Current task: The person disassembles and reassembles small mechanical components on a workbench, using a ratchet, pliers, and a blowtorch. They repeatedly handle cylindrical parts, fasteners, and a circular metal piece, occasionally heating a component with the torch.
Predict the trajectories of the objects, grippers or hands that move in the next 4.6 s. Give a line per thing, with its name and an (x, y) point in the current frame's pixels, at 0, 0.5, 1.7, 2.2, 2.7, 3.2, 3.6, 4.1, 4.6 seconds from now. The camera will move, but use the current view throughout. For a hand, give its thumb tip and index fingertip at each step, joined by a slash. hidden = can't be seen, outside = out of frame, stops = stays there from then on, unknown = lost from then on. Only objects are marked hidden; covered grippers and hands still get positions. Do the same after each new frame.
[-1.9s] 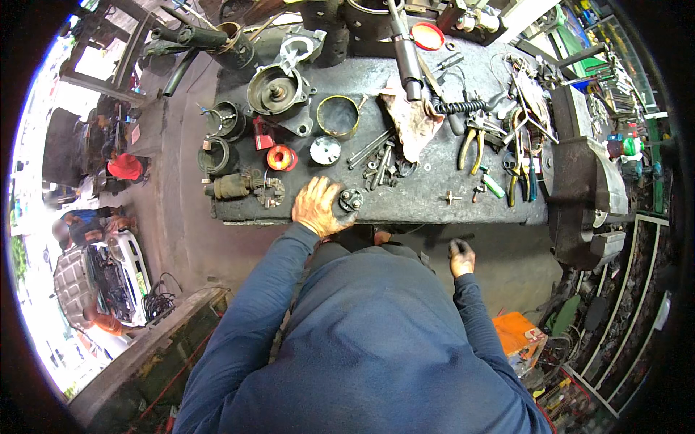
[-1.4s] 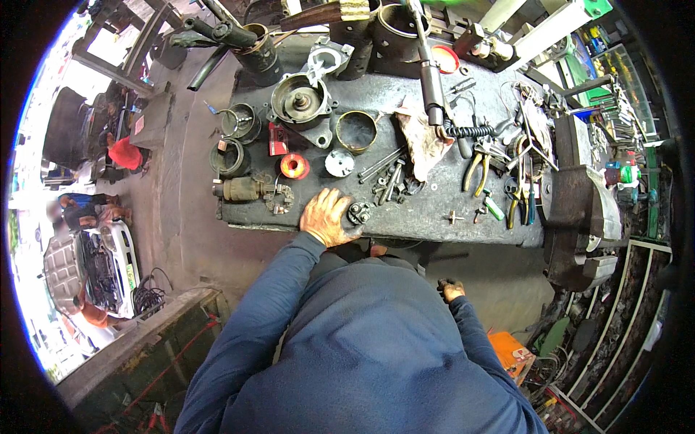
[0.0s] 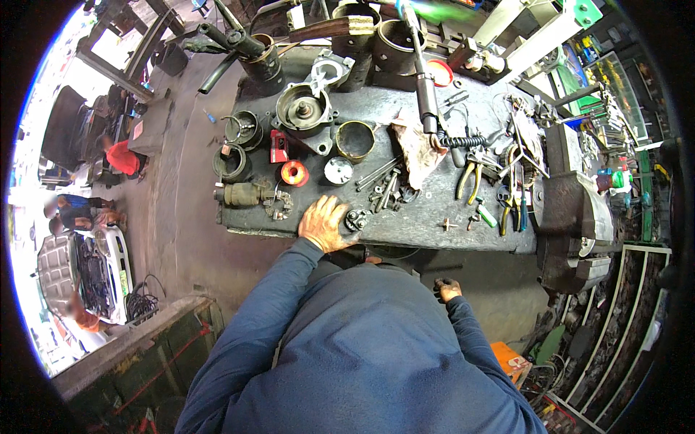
left hand: (355, 234)/(346, 206) (357, 234)/(346, 206) (356, 234)/(345, 205) (354, 234)/(344, 206) (355, 234)/(344, 204) (355, 234)/(345, 206) (358, 235)/(349, 206) (359, 235)/(349, 205) (362, 228)/(361, 205)
right hand: (435, 279)/(434, 282) (433, 281)/(433, 283) (430, 284)/(430, 285) (429, 283)/(429, 284) (428, 274)/(426, 277) (425, 270)/(427, 273) (427, 271)/(434, 271) (477, 64)/(467, 69) (324, 6)/outside

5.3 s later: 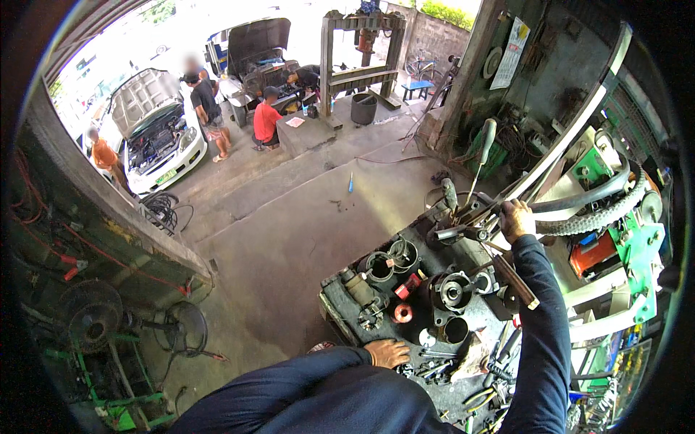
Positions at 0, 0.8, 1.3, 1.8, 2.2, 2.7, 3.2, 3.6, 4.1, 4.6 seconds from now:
large soldering iron: (524, 333) (524, 333) (524, 333) (524, 333) (532, 337) (438, 429) (423, 425) (418, 423) (409, 424) (406, 425)
left hand: (396, 368)/(407, 358) (393, 370)/(403, 358) (382, 373)/(395, 359) (385, 384)/(396, 362) (383, 377)/(399, 353) (383, 369)/(398, 353) (378, 373)/(396, 356) stops
right hand: (504, 217)/(502, 208) (499, 214)/(501, 210) (496, 217)/(494, 207) (538, 330)/(531, 328) (516, 347)/(505, 349) outside outside outside outside outside

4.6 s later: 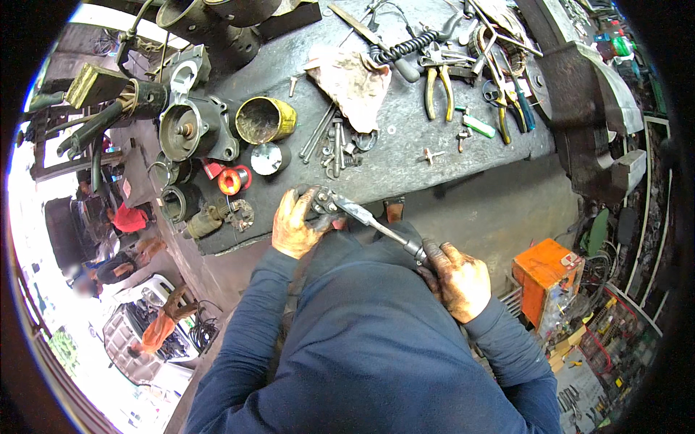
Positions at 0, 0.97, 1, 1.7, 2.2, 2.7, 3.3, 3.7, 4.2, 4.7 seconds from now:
right hand: (426, 274)/(430, 248) (419, 274)/(427, 250) (419, 275)/(427, 251) (419, 272)/(427, 249) (423, 271)/(429, 261) (418, 274)/(429, 261) (423, 271)/(428, 259) (424, 267)/(430, 264) (426, 264)/(433, 256) (424, 273)/(428, 261)

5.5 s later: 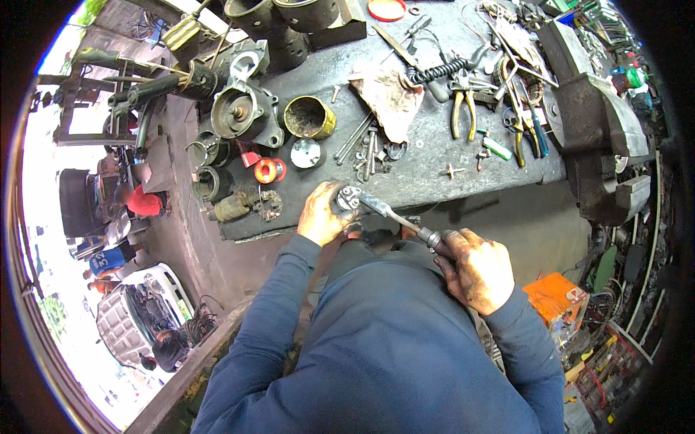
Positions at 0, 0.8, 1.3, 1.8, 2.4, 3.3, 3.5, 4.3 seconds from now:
black solenoid cap with terminals: (346, 200) (325, 186) (305, 188) (315, 206) (324, 193) (325, 210) (321, 205) (350, 204)
large soldering iron: (414, 228) (427, 202) (495, 189) (461, 203) (454, 204) (467, 203) (459, 213) (435, 241)
left hand: (354, 213)/(344, 185) (334, 198)/(316, 173) (319, 201)/(296, 184) (328, 217)/(305, 193) (326, 206)/(313, 180) (347, 213)/(311, 199) (342, 204)/(304, 195) (348, 227)/(334, 186)
right hand: (443, 263)/(448, 246) (465, 230)/(460, 198) (514, 214)/(516, 194) (487, 230)/(491, 213) (479, 236)/(484, 221) (491, 233)/(494, 218) (483, 241)/(487, 226) (467, 272)/(473, 253)

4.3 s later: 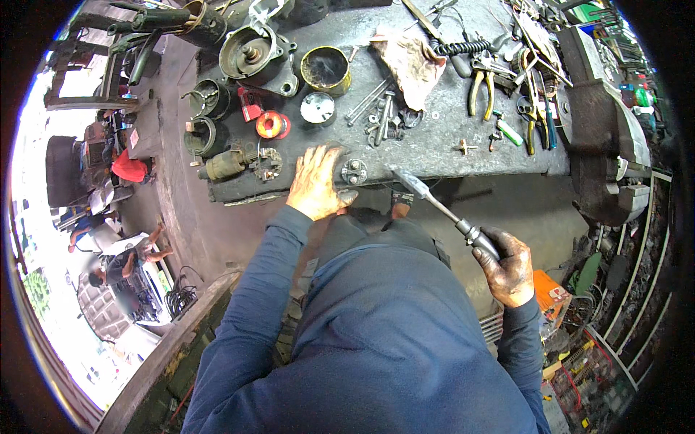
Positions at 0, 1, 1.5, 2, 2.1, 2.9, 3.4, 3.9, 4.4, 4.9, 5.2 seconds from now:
black solenoid cap with terminals: (354, 171) (336, 153) (320, 151) (291, 157) (288, 165) (281, 188) (384, 162) stops
large soldering iron: (450, 215) (456, 212) (472, 165) (473, 111) (479, 65) outside stops
cylindrical solenoid body with white top: (318, 110) (318, 110) (318, 110) (318, 110) (318, 110) (318, 110) (318, 110) (316, 116) (316, 131) (311, 171) (330, 179)
left hand: (350, 196)/(339, 150) (339, 170)/(331, 135) (328, 168)/(312, 133) (305, 171)/(284, 138) (301, 175)/(282, 145) (300, 199)/(278, 169) (381, 183)/(384, 147) (333, 140)/(295, 118) (339, 147)/(320, 119) (340, 193)/(316, 157) (348, 200)/(324, 163)
right hand: (476, 252)/(483, 233) (476, 245)/(482, 222) (492, 205)/(494, 186) (498, 164)/(496, 147) (503, 128)/(491, 115) (438, 13)/(432, 14) (441, 190)/(446, 182) (468, 160)/(468, 150) (450, 176)/(451, 165) (422, 158)/(421, 142) (501, 128)/(508, 123)

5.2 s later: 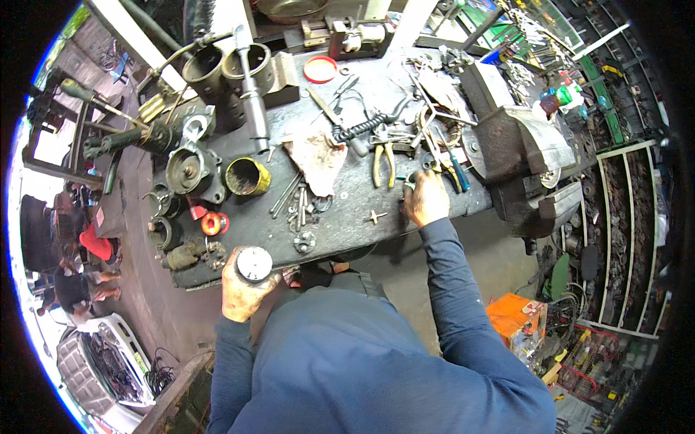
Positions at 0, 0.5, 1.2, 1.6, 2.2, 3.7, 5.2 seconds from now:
cylindrical solenoid body with white top: (254, 267) (251, 250) (248, 259) (247, 275) (252, 285) (256, 276) (256, 255)
yellow-handled needle-nose pliers: (441, 167) (447, 168) (426, 186) (318, 243) (310, 250) (318, 242) (324, 247)
left hand: (278, 279)/(255, 252) (278, 265)/(253, 235) (269, 263)/(258, 231) (268, 277)/(266, 244) (271, 290)/(275, 251) (281, 282)/(278, 252) (282, 257)/(248, 238)
right hand: (410, 187)/(416, 180) (443, 181)/(451, 170) (431, 214)/(417, 184) (345, 260)/(342, 239) (338, 260)/(336, 242) (343, 262)/(344, 248) (348, 263)/(347, 249)

